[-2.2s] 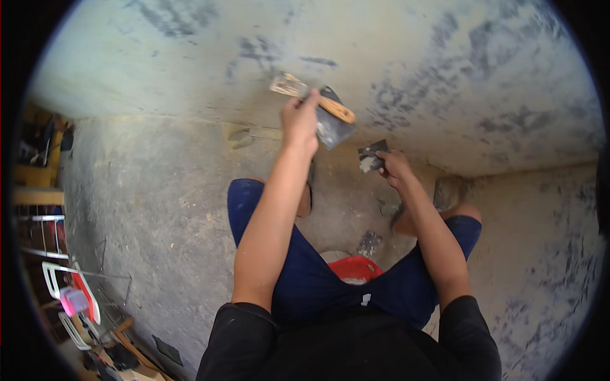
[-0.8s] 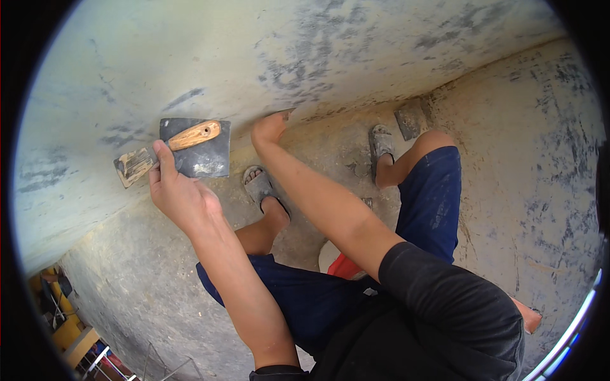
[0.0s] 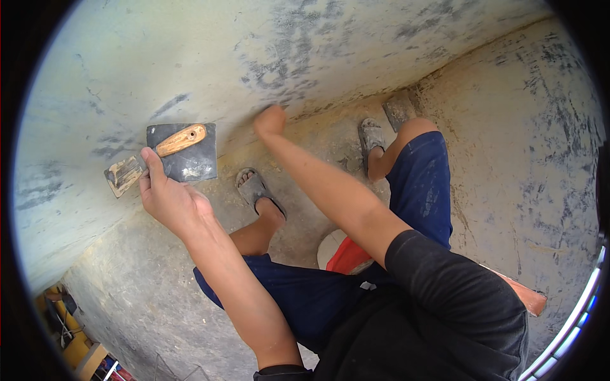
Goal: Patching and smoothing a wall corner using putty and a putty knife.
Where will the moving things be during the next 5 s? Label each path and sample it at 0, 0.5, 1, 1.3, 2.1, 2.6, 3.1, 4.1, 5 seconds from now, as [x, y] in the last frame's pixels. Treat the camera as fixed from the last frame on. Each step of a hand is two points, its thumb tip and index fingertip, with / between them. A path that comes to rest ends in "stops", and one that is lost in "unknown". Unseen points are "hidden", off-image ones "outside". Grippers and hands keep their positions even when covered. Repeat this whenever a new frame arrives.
wooden-handled putty knife: [154, 154] [156, 149] [155, 150] [155, 150] [154, 153] [154, 154] [207, 138] [380, 136] [467, 133]
worn dark sandpaper piece: [185, 155] [187, 152] [186, 152] [186, 151] [184, 154] [185, 155] [234, 161] [369, 178] [453, 171]
small sandpaper piece with white patch: [279, 108] [281, 106] [265, 119] [273, 118] [266, 124] [289, 119] [286, 131] [408, 139] [472, 154]
left hand: [144, 146]/[154, 150] [144, 145]/[154, 149] [144, 145]/[154, 148] [144, 146]/[154, 148] [144, 147]/[153, 151] [145, 145]/[156, 149] [202, 125]/[209, 129] [387, 130]/[384, 134] [470, 133]/[468, 134]
right hand: [266, 113]/[266, 113] [267, 115]/[269, 116] [273, 119]/[273, 118] [278, 118]/[279, 117] [274, 115]/[277, 117] [287, 111]/[287, 114] [293, 127]/[288, 124] [417, 129]/[425, 97] [478, 147]/[482, 132]

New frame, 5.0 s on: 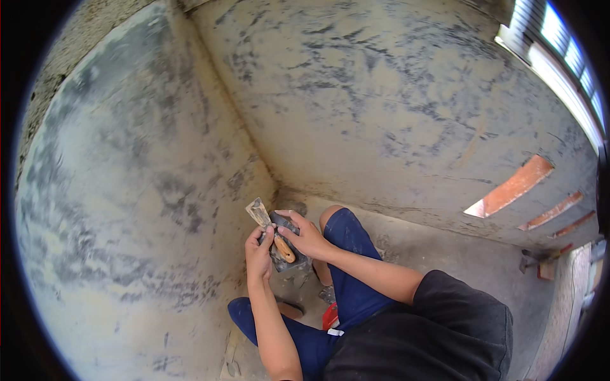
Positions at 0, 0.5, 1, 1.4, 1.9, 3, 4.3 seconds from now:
wooden-handled putty knife: [271, 230] [308, 216] [331, 192] [332, 172] [277, 84] [164, 182] outside
worn dark sandpaper piece: [289, 259] [318, 252] [346, 222] [340, 198] [270, 103] [158, 233] outside
small sandpaper piece with white patch: [289, 233] [326, 229] [359, 203] [350, 178] [246, 82] [126, 120] hidden
left hand: [271, 228]/[275, 226] [309, 213]/[313, 212] [335, 192]/[338, 191] [337, 169]/[340, 170] [284, 79]/[277, 93] [167, 179]/[181, 185] outside
right hand: [282, 229]/[279, 212] [345, 188]/[348, 176] outside/[518, 1] outside unknown

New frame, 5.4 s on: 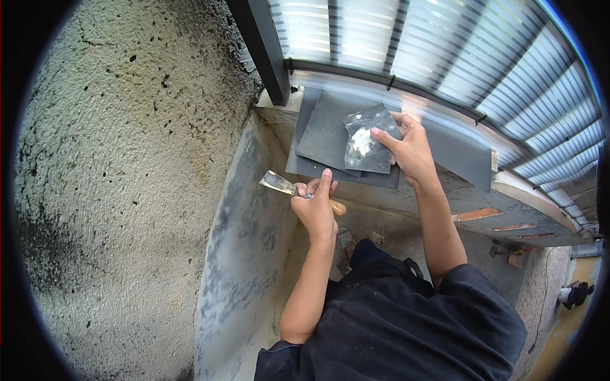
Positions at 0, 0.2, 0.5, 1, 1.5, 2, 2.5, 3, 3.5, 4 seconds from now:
wooden-handled putty knife: [302, 193] [305, 191] [305, 189] [308, 180] [312, 175] [312, 176] [311, 173] [311, 172] [312, 173] [325, 156]
worn dark sandpaper piece: [367, 160] [340, 157] [337, 157] [332, 151] [333, 143] [332, 142] [326, 144] [334, 143] [359, 151] [356, 152]
small sandpaper piece with white patch: [369, 135] [345, 129] [354, 138] stops
medium gray sandpaper sheet: [330, 130] [330, 130] [330, 130] [330, 130] [330, 130] [337, 120] [333, 113] [339, 114] [359, 115] [358, 111]
left hand: [328, 173]/[307, 190] [329, 172]/[308, 188] [328, 170]/[309, 185] [333, 158]/[316, 174] [336, 152]/[328, 163] [333, 151]/[329, 155] [333, 153]/[328, 154] [331, 150]/[329, 150] [337, 155]/[327, 154] [344, 159]/[320, 153]
right hand: [373, 131]/[381, 119] [354, 123]/[365, 110] [373, 150]/[378, 138] [357, 172]/[366, 169] [353, 166]/[364, 160] [374, 145]/[376, 141] [366, 148]/[367, 150] [366, 150]/[369, 143] [389, 146]/[391, 131] [377, 149]/[389, 127]

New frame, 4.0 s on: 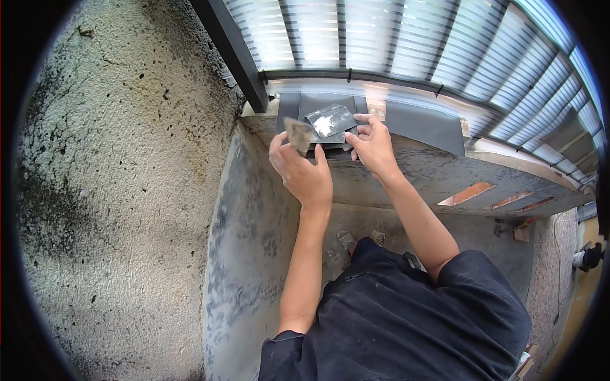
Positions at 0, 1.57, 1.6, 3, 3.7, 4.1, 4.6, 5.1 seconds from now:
wooden-handled putty knife: [300, 145] [291, 159] [291, 160] [315, 170] [319, 166] [322, 163] [316, 160] [310, 131]
small sandpaper piece with white patch: [331, 121] [315, 140] [317, 143] hidden hidden hidden hidden hidden
medium gray sandpaper sheet: [327, 107] [346, 103] [346, 103] [317, 123] [322, 122] [322, 122] [321, 120] [327, 106]
large gray sandpaper sheet with yellow backing: [425, 125] [425, 125] [425, 125] [425, 125] [417, 106] [429, 107] [442, 116] [438, 128]
left hand: [318, 146]/[294, 142] [286, 161]/[285, 147] [287, 161]/[285, 147] [310, 165]/[307, 163] [316, 159]/[310, 161] [319, 155]/[314, 160] [311, 154]/[310, 152] [305, 132]/[304, 126]
right hand: [348, 135]/[357, 116] [385, 129]/[369, 121] [386, 128]/[369, 119] [340, 133]/[353, 121] [427, 113]/[428, 112] [445, 92]/[436, 97] [443, 127]/[445, 125] [421, 135]/[418, 132]

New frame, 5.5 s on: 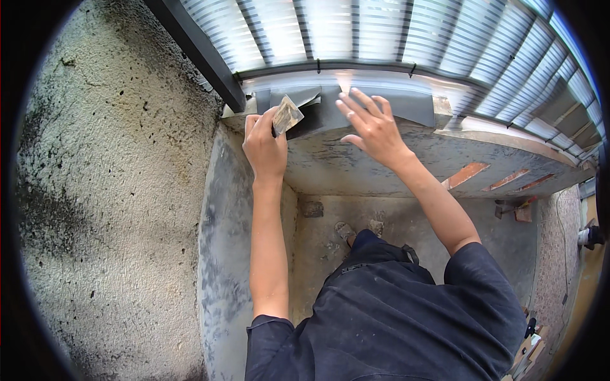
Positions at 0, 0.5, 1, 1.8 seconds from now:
wooden-handled putty knife: [283, 120] [254, 80] [249, 52] [273, 124]
medium gray sandpaper sheet: [298, 98] [288, 84] [284, 61] [296, 104]
large gray sandpaper sheet with yellow backing: [316, 116] [287, 112] [296, 92] [306, 127]
left hand: [279, 124]/[278, 113] [265, 94]/[259, 88] [264, 73]/[257, 68] [278, 126]/[269, 123]
right hand: [348, 130]/[342, 106] [325, 105]/[325, 100] [318, 71]/[322, 75] [328, 138]/[325, 133]

